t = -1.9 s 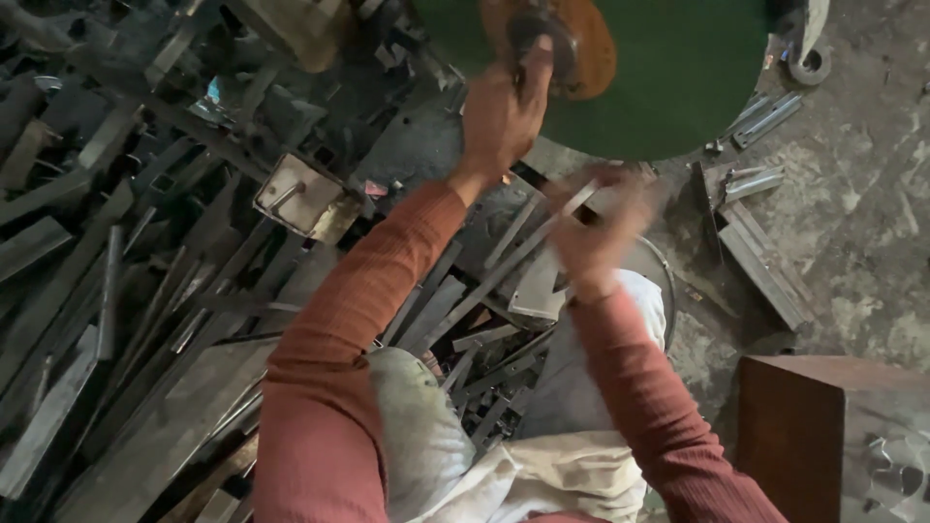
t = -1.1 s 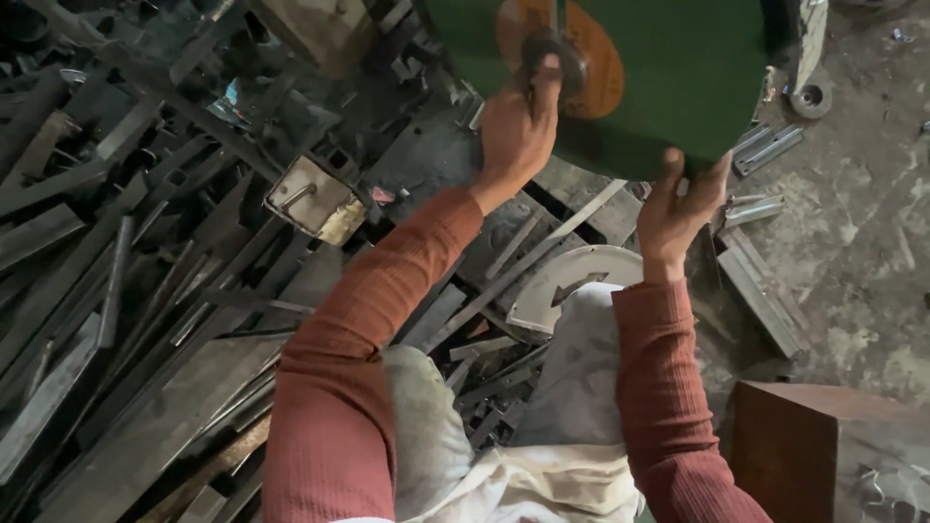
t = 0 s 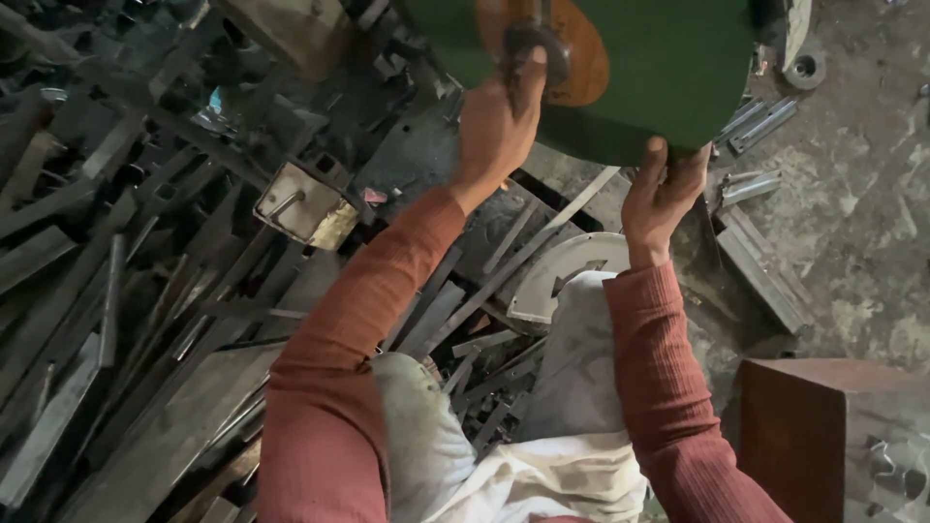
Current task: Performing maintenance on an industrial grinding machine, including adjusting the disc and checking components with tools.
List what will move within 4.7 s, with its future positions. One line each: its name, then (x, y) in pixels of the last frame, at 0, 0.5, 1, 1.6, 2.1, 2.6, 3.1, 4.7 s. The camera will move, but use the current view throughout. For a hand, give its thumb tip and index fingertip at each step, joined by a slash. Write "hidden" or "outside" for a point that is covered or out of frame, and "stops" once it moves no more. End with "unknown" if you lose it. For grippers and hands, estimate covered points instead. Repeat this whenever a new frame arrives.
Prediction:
green cutting disc with orange label: (581, 58) (586, 87) (632, 103) stops
semicircular metal disc guard with arrow cutouts: (564, 266) (564, 266) (641, 244) (652, 247) (678, 244) (678, 244) (678, 244) (796, 311)
small silver bolt: hidden hidden hidden hidden hidden (870, 434) (848, 364) (570, 208)
left hand: (542, 60)/(530, 79) (520, 89)/(508, 124) (528, 133)/(534, 151) (561, 196)/(559, 195) (560, 214)/(559, 209) (567, 218)/(565, 212) (572, 222)/(572, 216) (571, 199)/(564, 205)
right hand: (661, 137)/(675, 119) (696, 162)/(708, 133) (672, 259)/(699, 243) (634, 214)/(650, 199) (842, 364)/(838, 375) (870, 439)/(876, 443) (846, 367)/(845, 369) (824, 325)/(850, 315)

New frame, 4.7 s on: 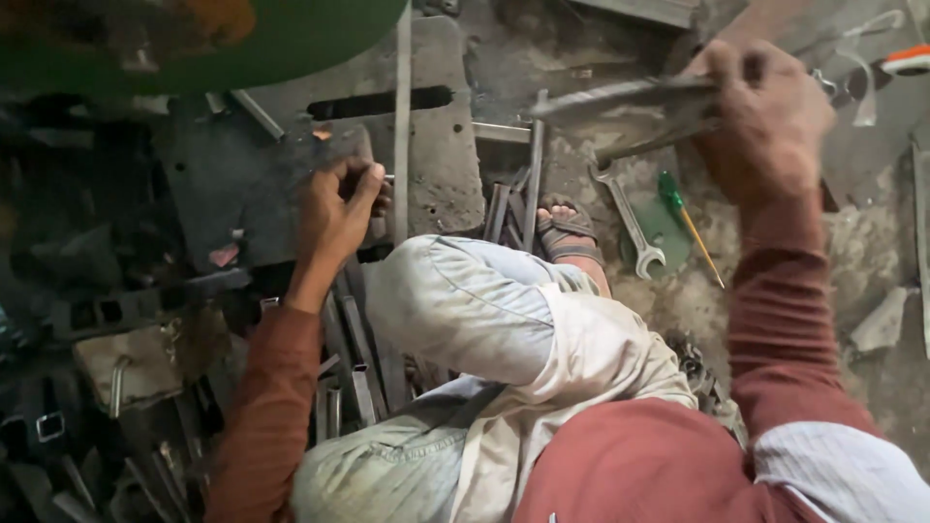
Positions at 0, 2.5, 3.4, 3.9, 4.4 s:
semicircular metal disc guard with arrow cutouts: (661, 109) hidden outside (1, 42) (4, 58)
left hand: (379, 170)/(382, 177) outside unknown

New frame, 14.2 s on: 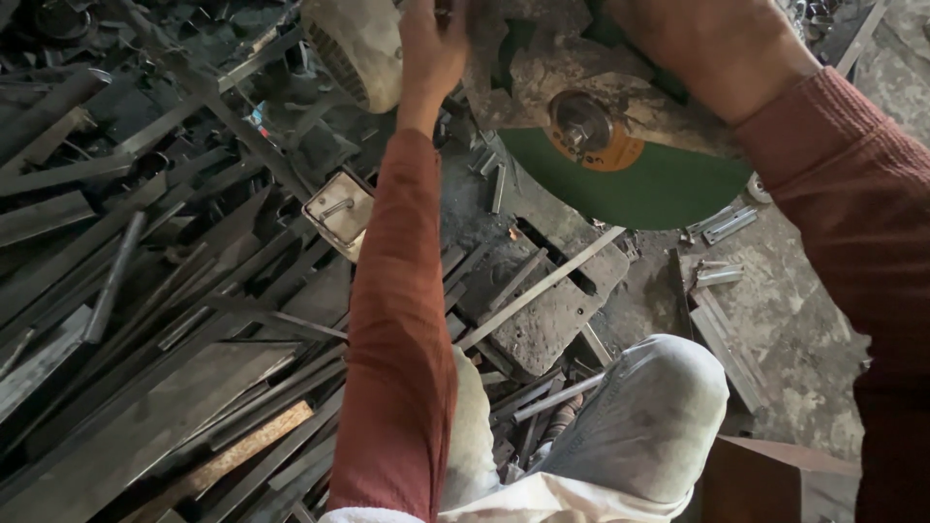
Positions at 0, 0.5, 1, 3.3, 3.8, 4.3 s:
semicircular metal disc guard with arrow cutouts: (589, 51) (589, 55) (595, 52) (541, 75) (571, 100) (598, 123)
left hand: outside outside (466, 1)/(460, 2) (532, 111)/(520, 87) unknown

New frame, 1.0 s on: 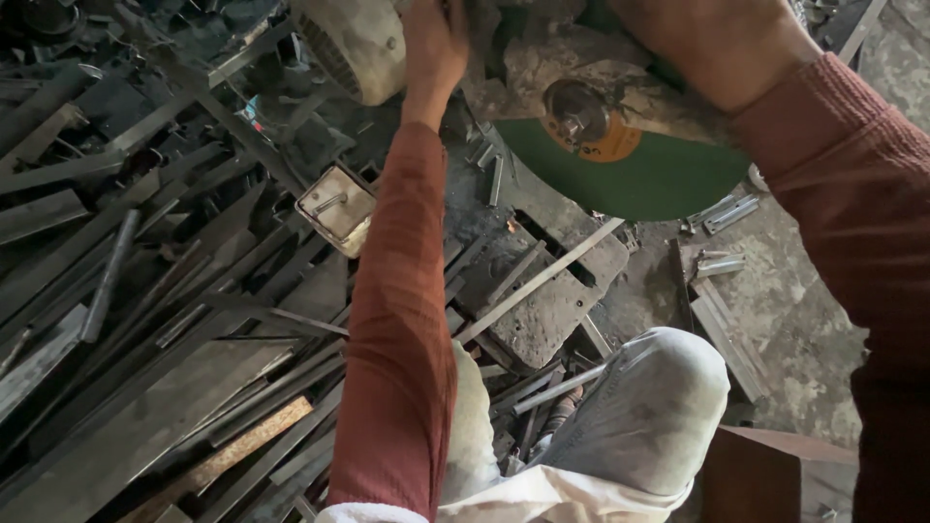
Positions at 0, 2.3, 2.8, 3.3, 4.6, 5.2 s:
semicircular metal disc guard with arrow cutouts: (589, 44) (535, 67) (566, 92) (594, 115) (613, 36) (600, 28)
left hand: outside (526, 105)/(514, 80) unknown
right hand: outside (814, 381)/(835, 379) (724, 429)/(734, 435) outside unknown

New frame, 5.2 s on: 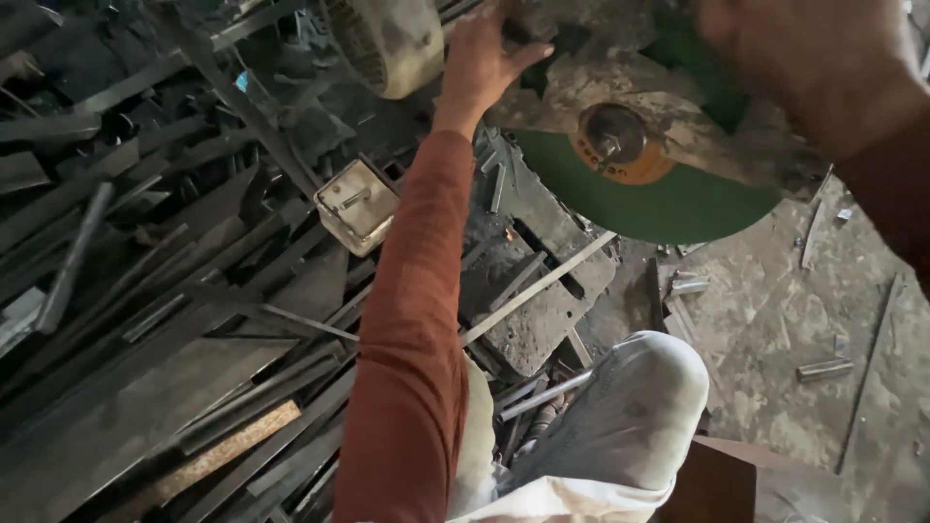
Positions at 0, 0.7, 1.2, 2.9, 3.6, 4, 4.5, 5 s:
semicircular metal disc guard with arrow cutouts: (647, 65) (636, 63) (630, 60) (631, 66) (636, 69) (652, 75) (672, 87) (722, 99)
left hand: (551, 46)/outside (551, 50)/outside (549, 52)/outside (545, 53)/(522, 6) (546, 49)/outside (540, 54)/(515, 0) (548, 65)/outside outside
right hand: (749, 11)/(754, 12) (753, 18)/outside (761, 11)/outside unknown

